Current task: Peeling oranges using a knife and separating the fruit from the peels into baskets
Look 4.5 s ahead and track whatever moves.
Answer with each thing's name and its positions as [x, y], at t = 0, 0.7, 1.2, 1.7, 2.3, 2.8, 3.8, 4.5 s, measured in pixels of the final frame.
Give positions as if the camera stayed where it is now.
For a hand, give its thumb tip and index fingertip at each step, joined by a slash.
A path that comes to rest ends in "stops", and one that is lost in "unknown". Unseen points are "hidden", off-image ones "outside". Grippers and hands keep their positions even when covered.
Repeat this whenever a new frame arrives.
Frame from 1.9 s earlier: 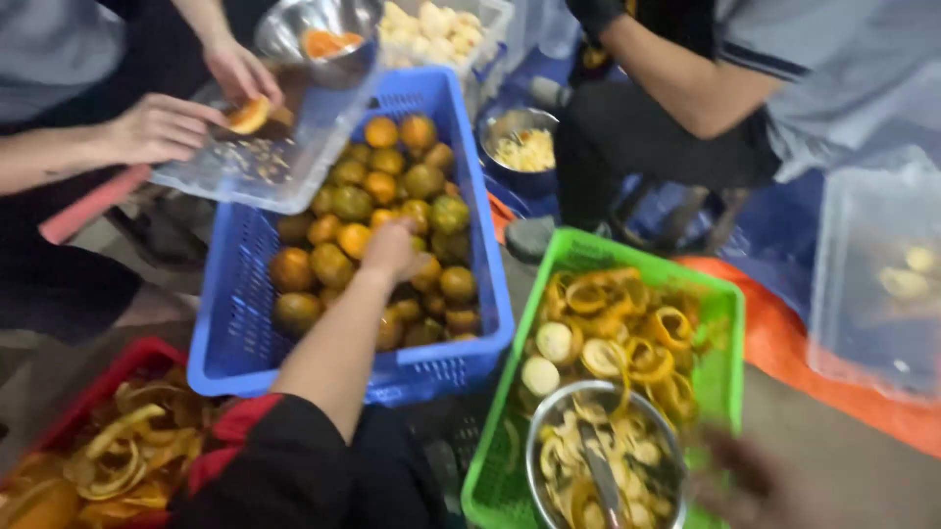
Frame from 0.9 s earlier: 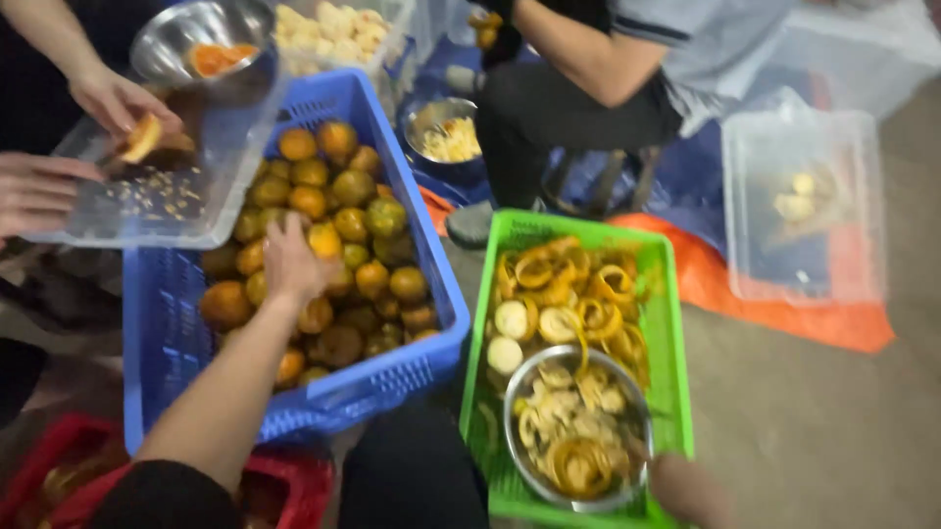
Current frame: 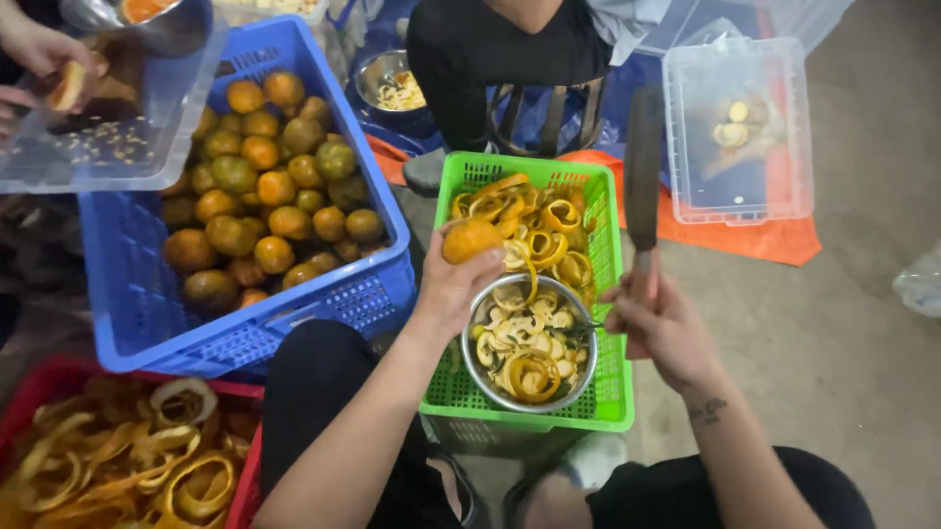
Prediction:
orange: [472, 244] [471, 240] [471, 239] [476, 247] [474, 273] [468, 270] [481, 276] [510, 338]
knife with a long steel blade: [643, 198] [561, 216] [516, 287] [510, 306] [497, 318] [493, 320] [507, 311] [498, 295]
left hand: [505, 254]/[467, 222] [451, 225]/[447, 222] [438, 236]/[458, 222] [438, 246]/[452, 244] [439, 261]/[450, 262] [427, 263]/[445, 268] [440, 265]/[459, 263] [481, 289]/[511, 315]
right hand: [614, 302]/[616, 287] [591, 260]/[572, 294] [564, 334]/[568, 327] [556, 356]/[559, 352] [545, 370]/[549, 360] [540, 370]/[548, 377] [560, 361]/[570, 363] [548, 343]/[554, 338]

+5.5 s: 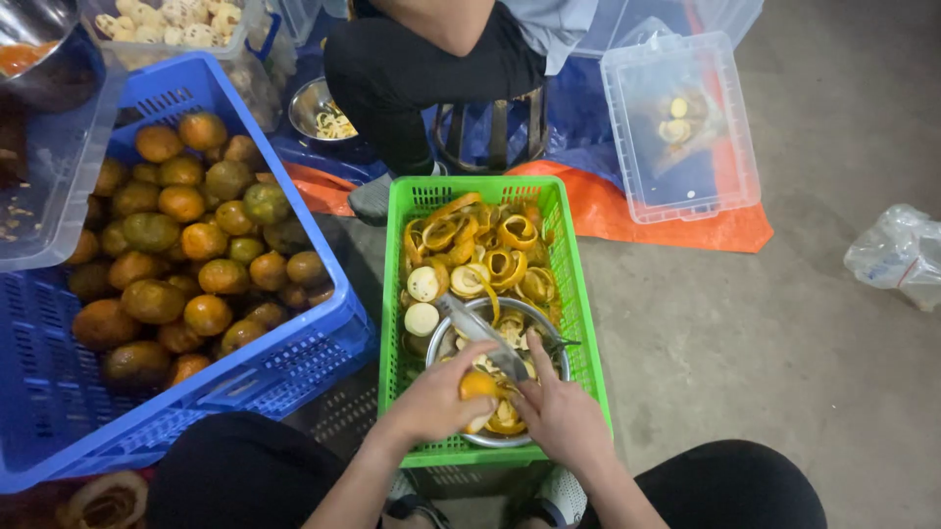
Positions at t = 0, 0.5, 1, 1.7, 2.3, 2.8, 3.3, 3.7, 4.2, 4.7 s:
orange: [478, 389] [483, 393] [488, 389] [482, 384] [428, 325] [427, 317] [426, 309] [438, 309] [448, 313] [451, 331]
knife with a long steel blade: [487, 341] [535, 347] [539, 343] [526, 337] hidden hidden [472, 326] [470, 343] [471, 340] [486, 348]
left hand: [489, 401]/[501, 347] [494, 402]/[498, 337] [505, 393]/[499, 360] [493, 363]/[488, 351] [466, 348]/[419, 296] unknown
right hand: [516, 396]/[527, 340] [557, 402]/[573, 340] [564, 401]/[580, 334] [559, 396]/[569, 345] unknown

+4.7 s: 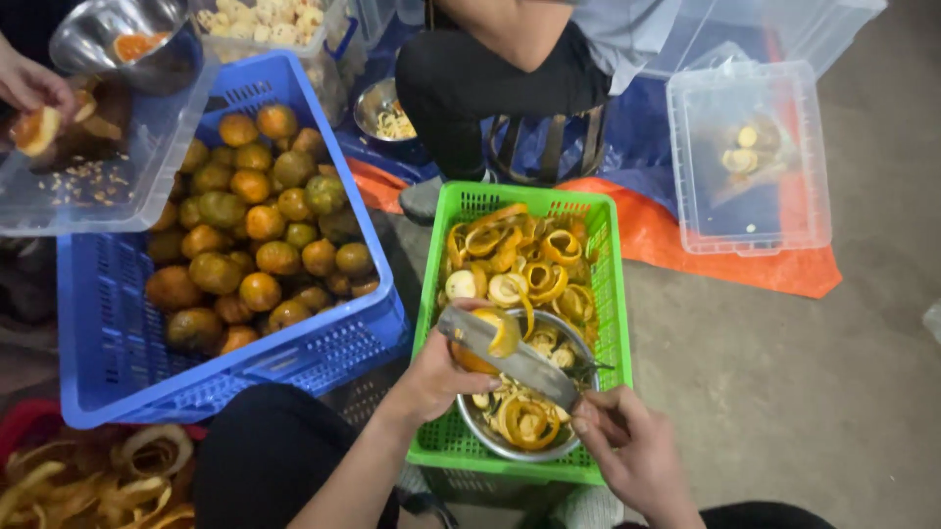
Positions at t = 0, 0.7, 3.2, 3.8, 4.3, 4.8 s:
orange: [482, 339] [483, 344] [462, 312] [460, 301] [463, 304] [476, 314]
knife with a long steel blade: [515, 361] [511, 363] hidden hidden [496, 352] [495, 348]
left hand: [496, 382]/[482, 308] [502, 386]/[495, 318] [494, 331]/[456, 288] [487, 342]/[448, 282] [499, 334]/[450, 284] [504, 349]/[462, 290]

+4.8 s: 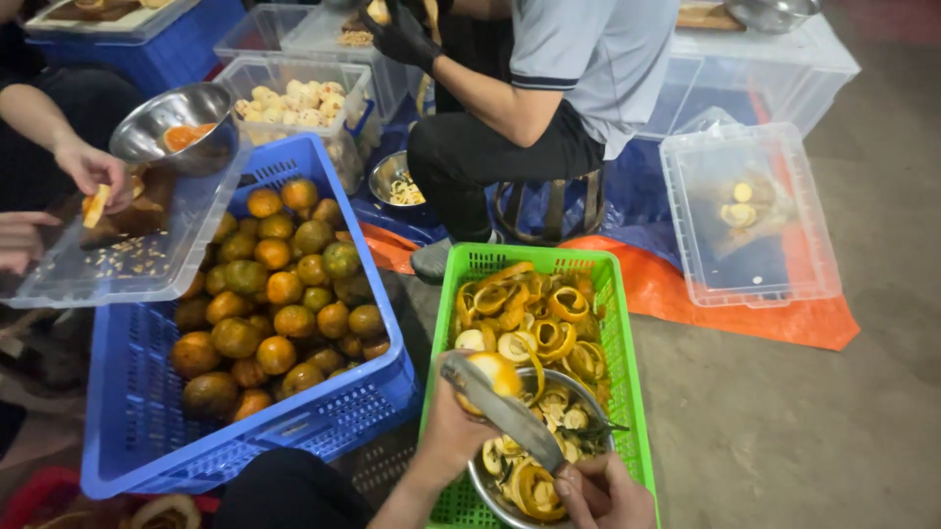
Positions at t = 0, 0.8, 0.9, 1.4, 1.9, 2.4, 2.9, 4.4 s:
orange: [487, 382] [502, 403] [505, 407] [481, 401] [501, 431] [489, 401] [495, 431] [496, 438]
knife with a long steel blade: [507, 416] [524, 417] [526, 422] [530, 432] [532, 436] [532, 427] [533, 439] [538, 457]
coiled strip of orange peel: hidden hidden hidden hidden hidden [491, 418] [503, 460] [496, 486]
left hand: [515, 418]/[473, 358] [518, 454]/[511, 376] [521, 455]/[510, 376] [503, 450]/[503, 375] [499, 482]/[527, 397] [517, 449]/[511, 371] [514, 470]/[522, 398] [496, 488]/[524, 411]
right hand: [560, 476]/[576, 480] [584, 481]/[601, 486] [582, 482]/[598, 488] [588, 487]/[602, 487] [596, 494]/[607, 495] [590, 489]/[608, 489] [601, 496]/[613, 498] [605, 507]/[621, 510]

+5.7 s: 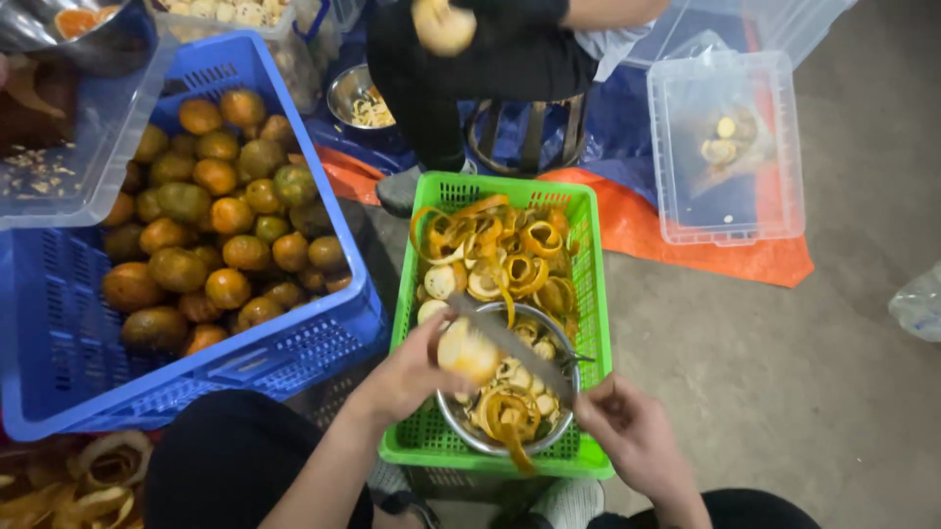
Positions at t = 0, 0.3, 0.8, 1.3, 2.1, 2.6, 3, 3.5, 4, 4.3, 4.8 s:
orange: [468, 353] [458, 328] [455, 322] [368, 316] [331, 329] [330, 341] [349, 342] [379, 342] [463, 316] [478, 322] [503, 320]
knife with a long steel blade: [518, 353] [508, 345] [495, 356] [542, 337] [516, 349] [511, 331] [481, 342] [505, 339] [534, 340] [498, 350] [514, 345]
coiled strip of orange peel: [509, 417] [509, 417] [509, 417] [509, 417] [495, 409] [469, 389] [441, 405] [425, 413] stops
left hand: [473, 389]/[478, 325] [473, 362]/[463, 296] [470, 356]/[456, 298] [405, 335]/[364, 284] [366, 347]/[321, 304] [368, 357]/[322, 320] [385, 358]/[342, 319] [409, 369]/[376, 310] [484, 355]/[467, 290] [499, 353]/[474, 300] [521, 358]/[502, 304]
right hand: [577, 407]/[584, 413] [568, 403]/[577, 404] [554, 408]/[564, 405] [518, 395]/[538, 380] [518, 409]/[532, 406] [495, 406]/[509, 406] [465, 411]/[474, 407] [496, 381]/[512, 360] [578, 393]/[563, 357] [553, 409]/[543, 358] [559, 400]/[560, 360]

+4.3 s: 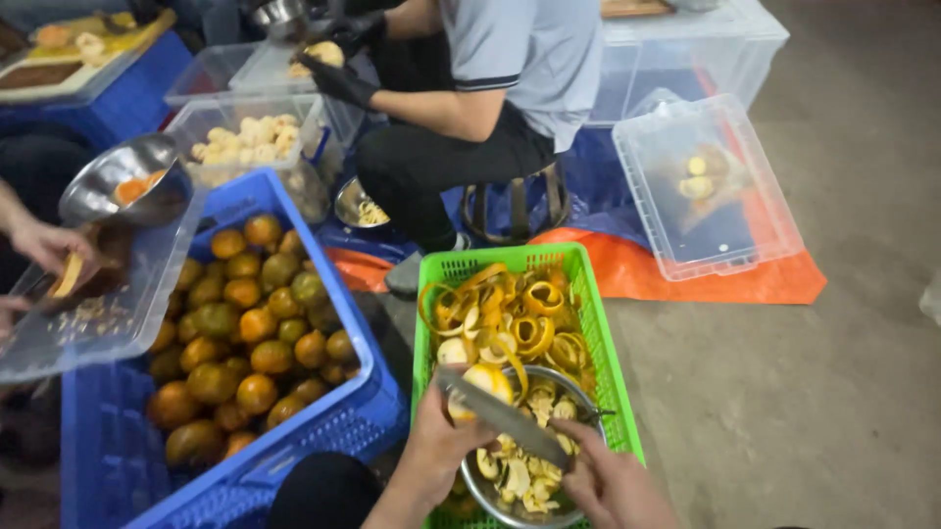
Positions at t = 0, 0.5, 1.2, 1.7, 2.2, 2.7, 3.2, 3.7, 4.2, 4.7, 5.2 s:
orange: [479, 395] [502, 390] [490, 407] [440, 417] [450, 450] [434, 433] [449, 465] [445, 430] [450, 449] [438, 447] [421, 421]
knife with a long steel blade: [509, 420] [523, 413] [500, 425] [481, 441] [459, 446] [499, 451] [489, 463] [501, 451] [501, 463] [509, 454] [510, 451]
left hand: [502, 423]/[474, 374] [524, 425]/[499, 373] [511, 447]/[490, 378] [465, 472]/[464, 386] [467, 499]/[478, 416] [456, 477]/[458, 401] [460, 520]/[470, 431] [463, 475]/[460, 400] [461, 499]/[468, 416] [448, 501]/[450, 409] [440, 464]/[448, 385]
right hand: [573, 474]/[555, 421] [576, 463]/[571, 420] [561, 477]/[555, 423] [541, 481]/[539, 414] [529, 485]/[521, 415] [560, 487]/[555, 413] [558, 491]/[531, 430] [572, 491]/[557, 417] [573, 492]/[563, 421] [576, 484]/[560, 420] [576, 489]/[575, 410]

